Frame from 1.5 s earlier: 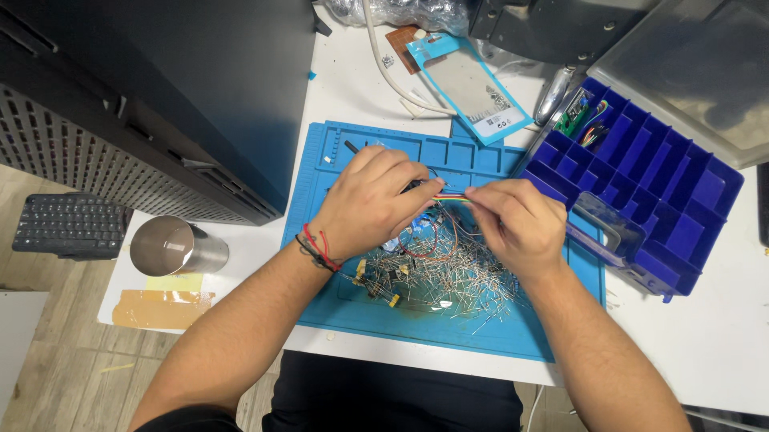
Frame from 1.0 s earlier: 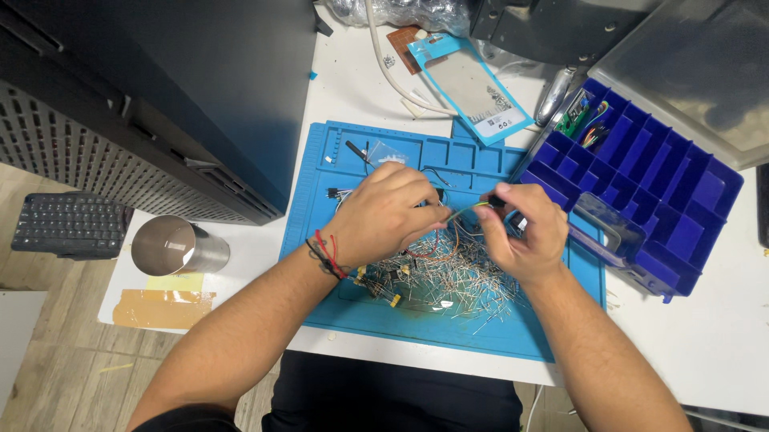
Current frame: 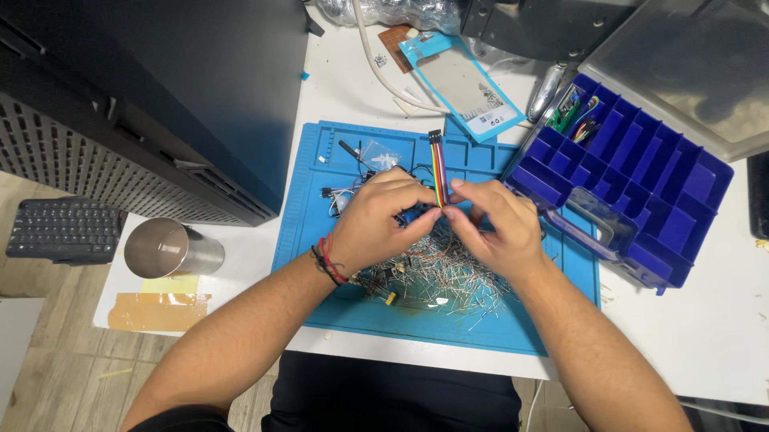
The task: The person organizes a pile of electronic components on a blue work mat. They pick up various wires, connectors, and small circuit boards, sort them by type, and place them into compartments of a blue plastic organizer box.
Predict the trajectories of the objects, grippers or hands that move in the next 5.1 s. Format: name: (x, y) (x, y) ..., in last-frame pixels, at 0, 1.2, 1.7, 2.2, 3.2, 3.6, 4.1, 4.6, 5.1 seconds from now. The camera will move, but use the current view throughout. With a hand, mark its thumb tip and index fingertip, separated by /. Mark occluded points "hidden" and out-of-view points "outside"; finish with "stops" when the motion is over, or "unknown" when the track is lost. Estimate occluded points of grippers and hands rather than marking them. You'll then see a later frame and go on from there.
rainbow jumper ribbon cable: (440, 182) (428, 183) (425, 185) (424, 186) (423, 186) (444, 191) (451, 210) (399, 179) (413, 197)
left hand: (437, 210)/(444, 206) (431, 199)/(430, 188) (432, 205)/(429, 185) (428, 206)/(425, 188) (438, 200)/(427, 200) (441, 212)/(451, 205) (450, 246)/(454, 186) (419, 194)/(422, 168) (427, 207)/(430, 195)
right hand: (450, 206)/(451, 185) (445, 203)/(442, 201) (444, 203)/(439, 201) (435, 207)/(436, 208) (432, 211)/(431, 208) (474, 189)/(458, 180) (470, 183)/(465, 185) (453, 201)/(449, 189) (450, 213)/(454, 188)

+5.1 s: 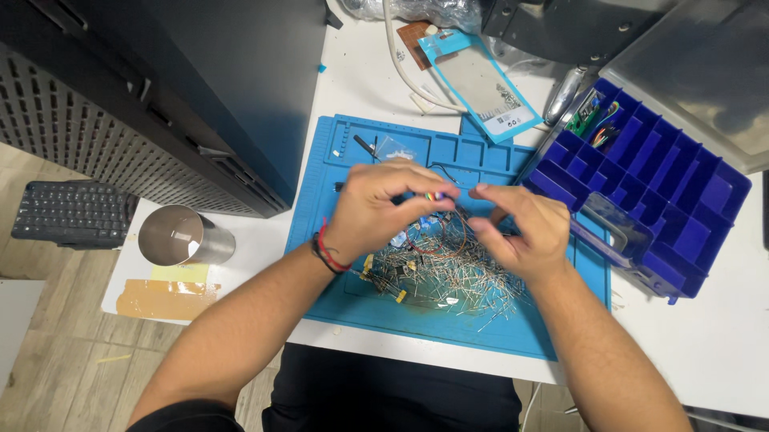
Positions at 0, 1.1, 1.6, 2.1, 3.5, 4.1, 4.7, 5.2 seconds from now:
rainbow jumper ribbon cable: (437, 196) (594, 114) (619, 115) (617, 118) stops
left hand: (450, 207)/(455, 195) (464, 213)/(465, 184) (467, 219)/(468, 210) (466, 221)/(467, 213) (465, 226)/(465, 217) (465, 227)/(464, 221) (396, 170)/(406, 160) (403, 184)/(402, 176)
right hand: (471, 214)/(476, 188) (589, 142)/(597, 129) (633, 122)/(629, 111) (623, 138)/(622, 109) (604, 128)/(617, 119) (615, 130)/(620, 120) (578, 147)/(587, 123) (437, 179)/(420, 159)

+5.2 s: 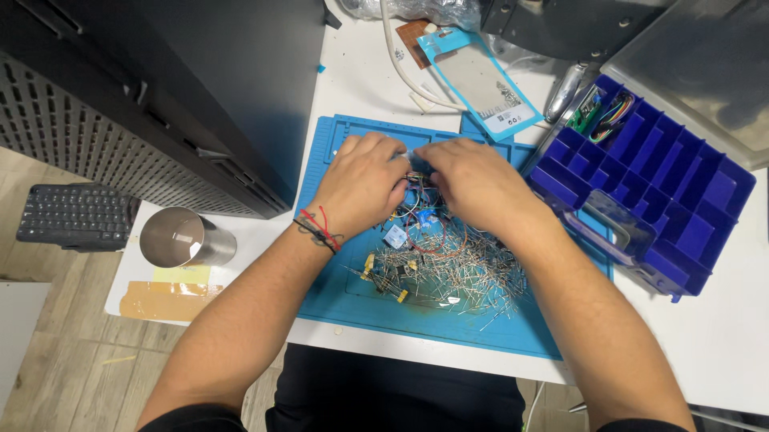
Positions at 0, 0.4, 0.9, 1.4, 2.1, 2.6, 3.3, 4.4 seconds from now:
wide rainbow jumper ribbon cable: (416, 178) (414, 177) (420, 182) (419, 178) (432, 184) (425, 180) (420, 179) (435, 142)
left hand: (403, 182)/(402, 174) (405, 183)/(409, 172) (404, 188)/(408, 172) (405, 180)/(399, 169) (425, 202)/(419, 212) (412, 188)/(409, 176) (403, 179)/(402, 181) (420, 158)/(420, 141)
right hand: (437, 176)/(420, 157) (432, 182)/(423, 175) (433, 216)/(437, 215) (454, 213)/(454, 208) (462, 197)/(451, 185) (447, 201)/(457, 210) (440, 188)/(438, 178) (464, 149)/(458, 134)

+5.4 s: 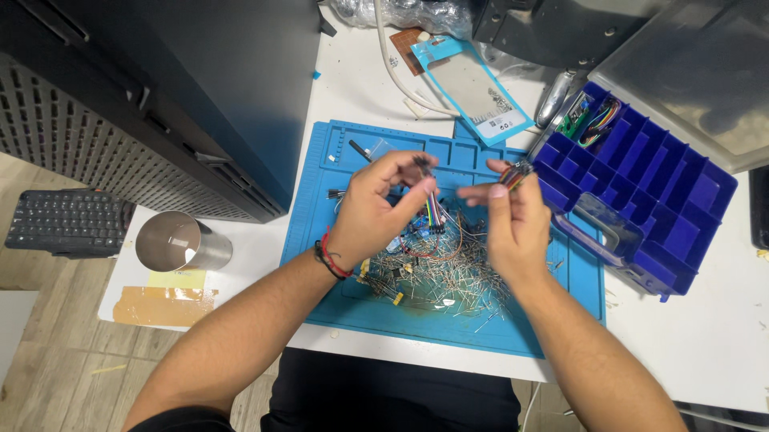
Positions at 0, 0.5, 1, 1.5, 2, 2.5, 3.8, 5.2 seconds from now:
wide rainbow jumper ribbon cable: (514, 176) (490, 257) (493, 264) (509, 247) (497, 253) (523, 231) (556, 170) (467, 210)
short yellow, green and black jumper wires: (431, 202) (445, 201) (454, 216) (470, 208) (469, 213) (500, 169) (621, 150) (621, 150)
left hand: (431, 182)/(436, 164) (444, 200)/(458, 180) (449, 208)/(465, 198) (459, 232)/(472, 180) (446, 210)/(468, 200) (452, 207)/(464, 181) (468, 230)/(471, 186) (455, 223)/(463, 205)
right hand: (498, 187)/(486, 168) (454, 230)/(460, 202) (448, 235)/(460, 219) (463, 214)/(475, 196) (456, 214)/(464, 201) (510, 180)/(513, 183) (572, 174)/(593, 164) (468, 214)/(466, 193)

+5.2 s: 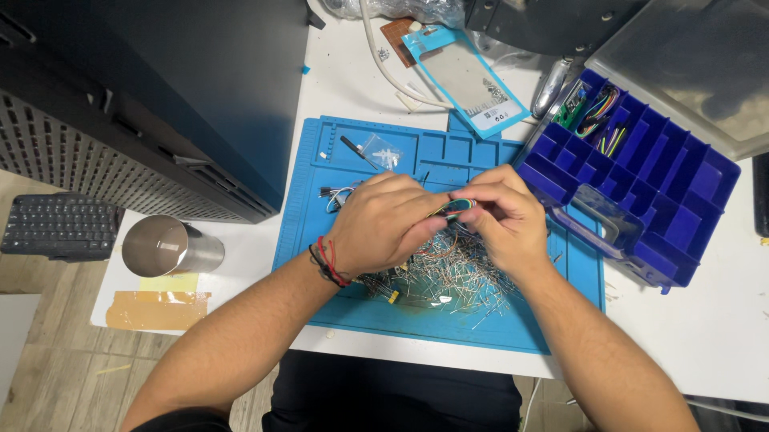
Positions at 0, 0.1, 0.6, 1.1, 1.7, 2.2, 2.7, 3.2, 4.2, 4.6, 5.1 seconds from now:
wide rainbow jumper ribbon cable: (458, 206) (458, 204) (463, 209) (448, 197) (502, 193) (633, 111) (620, 126) (610, 135) stops
white, purple and red ribbon cable: hidden hidden hidden hidden hidden hidden hidden hidden (441, 213) (441, 213) (438, 184)
left hand: (445, 220)/(453, 202) (450, 226)/(450, 201) (446, 217)/(460, 203) (440, 196)/(460, 202) (448, 213)/(453, 176) (449, 216)/(443, 185) (446, 217)/(437, 196) (447, 215)/(435, 200) (403, 183)/(404, 170) (403, 199)/(400, 190) (418, 180)/(421, 174)
right hand: (459, 210)/(457, 189) (458, 207)/(458, 190) (451, 214)/(461, 188) (433, 250)/(471, 174) (489, 196)/(492, 176) (638, 126)/(637, 108) (621, 135)/(628, 107) (615, 135)/(622, 113) (501, 187)/(470, 187) (487, 188)/(462, 184) (453, 200)/(451, 184)

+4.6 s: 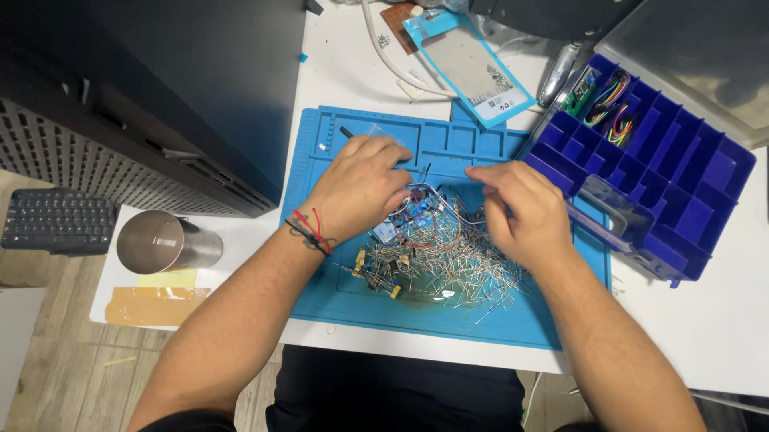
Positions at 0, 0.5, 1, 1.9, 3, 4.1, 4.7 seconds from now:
white, purple and red ribbon cable: (447, 204) (443, 174) (446, 178) (424, 216) (447, 231) (469, 178) (436, 199)
left hand: (406, 189)/(403, 179) (422, 170)/(425, 163) (422, 173)/(434, 163) (442, 212)/(402, 207) (432, 225)/(438, 225) (440, 188)/(450, 168) (422, 175)/(430, 172)
right hand: (494, 178)/(468, 173) (458, 190)/(456, 174) (455, 195)/(453, 185) (447, 202)/(449, 193) (456, 230)/(486, 213) (504, 172)/(506, 177) (441, 220)/(436, 217)

